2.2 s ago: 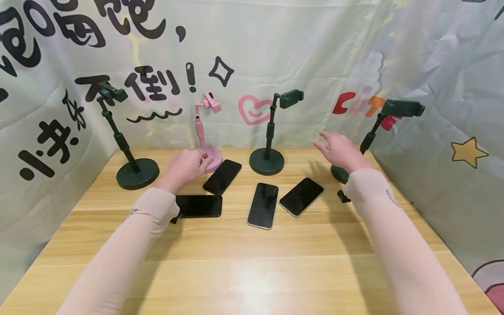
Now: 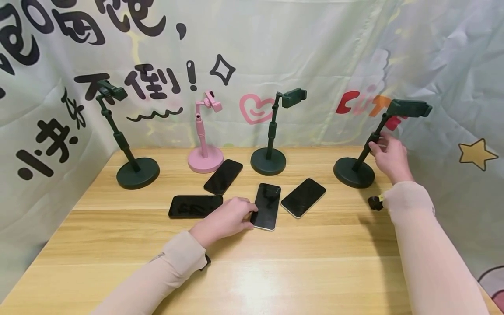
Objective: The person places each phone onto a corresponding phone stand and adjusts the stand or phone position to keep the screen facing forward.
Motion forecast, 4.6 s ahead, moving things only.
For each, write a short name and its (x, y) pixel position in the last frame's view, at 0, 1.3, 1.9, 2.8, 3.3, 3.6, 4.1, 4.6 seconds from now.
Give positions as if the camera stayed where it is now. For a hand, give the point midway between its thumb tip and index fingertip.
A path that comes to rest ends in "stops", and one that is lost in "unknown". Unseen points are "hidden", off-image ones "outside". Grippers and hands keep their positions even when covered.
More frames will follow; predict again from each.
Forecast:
dark green phone stand: (370, 144) (364, 137) (358, 137) (319, 143) (294, 153) (283, 159) (267, 168) (255, 177)
black smartphone with silver edges: (265, 207) (280, 199) (283, 199) (275, 214) stops
left hand: (260, 221) (276, 212) (278, 213) (252, 210) (245, 200) (244, 196) stops
right hand: (382, 134) (371, 130) (364, 131) (323, 141) (296, 151) (286, 158) (270, 167) (258, 176)

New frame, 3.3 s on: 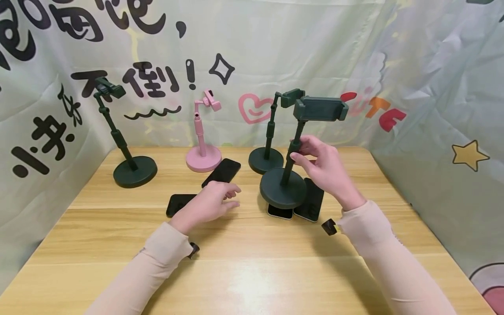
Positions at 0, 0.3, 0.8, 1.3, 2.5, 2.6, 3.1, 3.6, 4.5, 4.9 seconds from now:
dark green phone stand: (293, 152) (282, 159) (266, 167) (254, 176) (249, 185) (249, 185) (255, 183) stops
left hand: (244, 200) (243, 195) (240, 192) (241, 193) (244, 196) (244, 195) (246, 190) (250, 177) (246, 167) (247, 166)
right hand: (295, 150) (285, 158) (269, 167) (257, 176) (250, 185) (250, 186) (257, 184) (283, 175) (319, 179) (325, 186)

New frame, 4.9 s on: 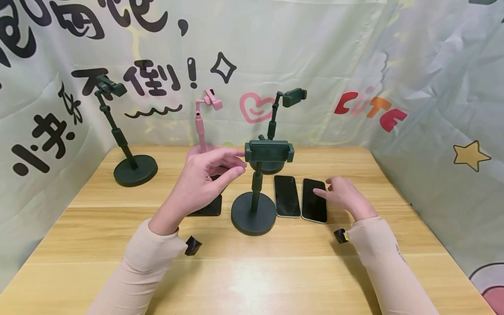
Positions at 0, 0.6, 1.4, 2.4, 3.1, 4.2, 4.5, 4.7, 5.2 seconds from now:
black smartphone with pale edges: (314, 200) (314, 200) (316, 200) (323, 199) (326, 187) (326, 169) (327, 165) (329, 163) (331, 159)
left hand: (249, 165) (249, 162) (253, 157) stops
right hand: (326, 186) (325, 196) (321, 201) (323, 192) (326, 176) (329, 156) (329, 152) (330, 150) (333, 145)

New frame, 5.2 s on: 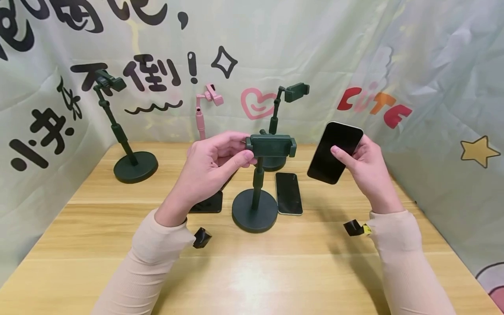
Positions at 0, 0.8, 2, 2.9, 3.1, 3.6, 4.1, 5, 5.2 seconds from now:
black smartphone with pale edges: (335, 153) (339, 142) (359, 93) (331, 86) (322, 87) (305, 98) (300, 102) stops
right hand: (337, 141) (345, 130) (371, 81) (343, 73) (335, 75) (316, 85) (308, 88) (302, 83) (301, 82)

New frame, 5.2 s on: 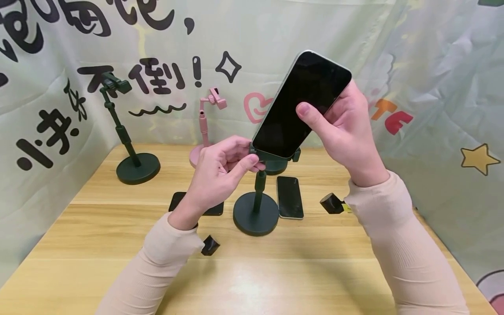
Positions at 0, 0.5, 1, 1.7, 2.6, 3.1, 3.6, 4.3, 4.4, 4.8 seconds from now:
black smartphone with pale edges: (302, 104) (301, 107) (295, 111) (292, 112) (288, 129) (285, 139) stops
right hand: (305, 88) (303, 91) (295, 98) (301, 83) (296, 101) (293, 117) (291, 123) (303, 123) (304, 129) (283, 160)

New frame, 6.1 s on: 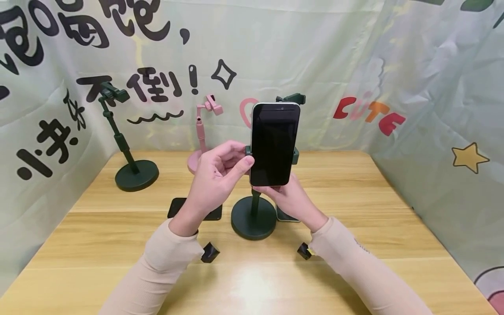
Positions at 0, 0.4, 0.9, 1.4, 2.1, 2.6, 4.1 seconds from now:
dark green phone stand: (256, 192) (257, 192) (266, 184) (283, 172) (309, 158) (325, 147) (340, 140)
black smartphone with pale edges: (274, 144) (278, 145) (290, 135) (315, 120) (349, 106) (360, 102) (373, 98)
left hand: (255, 158) (256, 160) (256, 158) (255, 160) (254, 165) (253, 167) (249, 170)
right hand: (258, 180) (258, 181) (267, 177) (286, 163) (314, 146) (330, 136) (345, 129)

